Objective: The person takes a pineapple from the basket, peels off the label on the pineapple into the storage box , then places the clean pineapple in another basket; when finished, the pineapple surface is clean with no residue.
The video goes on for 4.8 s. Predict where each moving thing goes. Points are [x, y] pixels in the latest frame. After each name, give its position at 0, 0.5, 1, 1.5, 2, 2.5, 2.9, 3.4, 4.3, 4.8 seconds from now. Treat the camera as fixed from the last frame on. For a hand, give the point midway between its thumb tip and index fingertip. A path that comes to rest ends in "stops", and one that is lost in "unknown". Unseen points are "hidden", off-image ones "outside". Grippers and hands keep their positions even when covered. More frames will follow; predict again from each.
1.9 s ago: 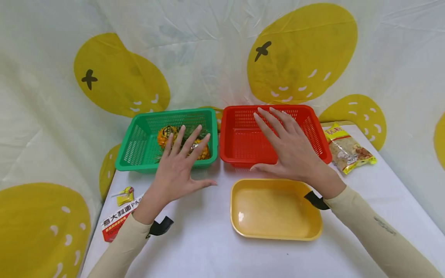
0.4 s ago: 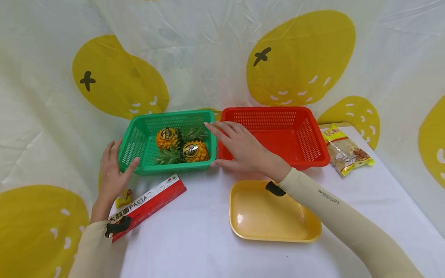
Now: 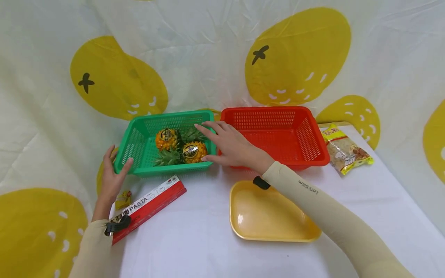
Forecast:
small pineapple with green leaves: [187, 154] [187, 154] [187, 154] [182, 151] [183, 152] [180, 153] [179, 153] [181, 155] [181, 150] [180, 148]
right hand: [203, 143] [193, 145] [189, 148] [192, 150] [193, 152] [192, 153] [192, 153] [193, 154] [193, 151] [194, 149]

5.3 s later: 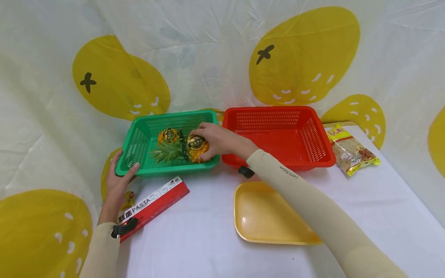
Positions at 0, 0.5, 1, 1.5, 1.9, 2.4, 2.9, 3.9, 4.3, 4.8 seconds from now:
small pineapple with green leaves: [189, 151] [189, 152] [189, 166] [190, 180] [190, 196] [191, 209] [192, 213] stops
round black and gold label: [196, 142] [198, 144] [198, 158] [199, 172] [199, 187] [198, 199] [198, 203] stops
left hand: [131, 158] [130, 158] [131, 158] [131, 158] [131, 158] [131, 158] [131, 158] [131, 158] [123, 157] [113, 165]
right hand: [198, 148] [199, 151] [200, 164] [201, 178] [201, 193] [201, 204] [202, 208] stops

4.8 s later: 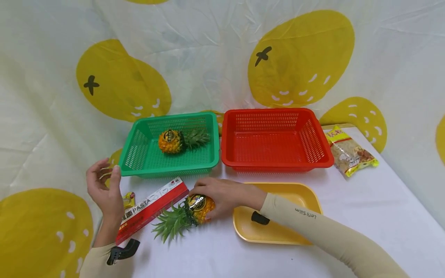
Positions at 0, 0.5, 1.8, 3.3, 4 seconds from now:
left hand: [114, 164] [161, 181] [197, 208] [201, 211] [201, 211]

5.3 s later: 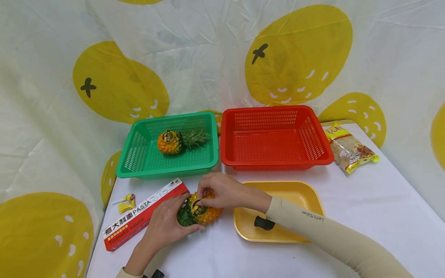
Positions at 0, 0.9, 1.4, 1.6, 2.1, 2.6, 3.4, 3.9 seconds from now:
round black and gold label: [200, 207] [210, 202] [227, 198] [234, 197] [244, 198] [250, 202] [251, 209] [252, 210]
right hand: [204, 204] [216, 200] [233, 195] [240, 194] [250, 193] [256, 197] [260, 201] [259, 203]

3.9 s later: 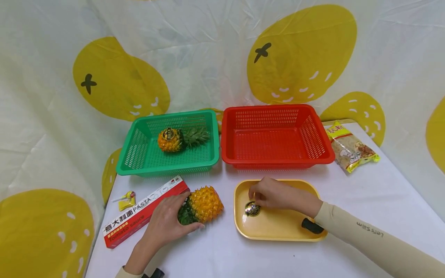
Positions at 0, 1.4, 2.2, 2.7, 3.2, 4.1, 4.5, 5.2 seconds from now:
left hand: [201, 210] [200, 209] [200, 209] [200, 208] [200, 209] [200, 211] [199, 209] [156, 169]
right hand: [259, 202] [224, 197] [206, 200] [203, 205] stops

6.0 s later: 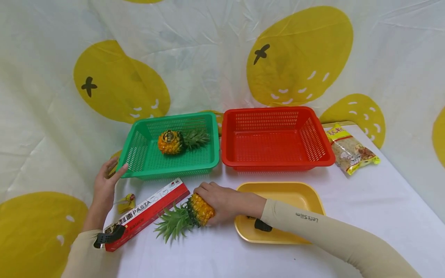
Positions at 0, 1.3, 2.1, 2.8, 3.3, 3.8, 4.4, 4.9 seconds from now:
small pineapple with green leaves: [193, 212] [192, 212] [192, 214] [192, 214] [193, 209] [193, 200] [202, 178] [217, 150]
right hand: [203, 210] [204, 210] [202, 211] [202, 212] [204, 208] [206, 199] [215, 177] [229, 152]

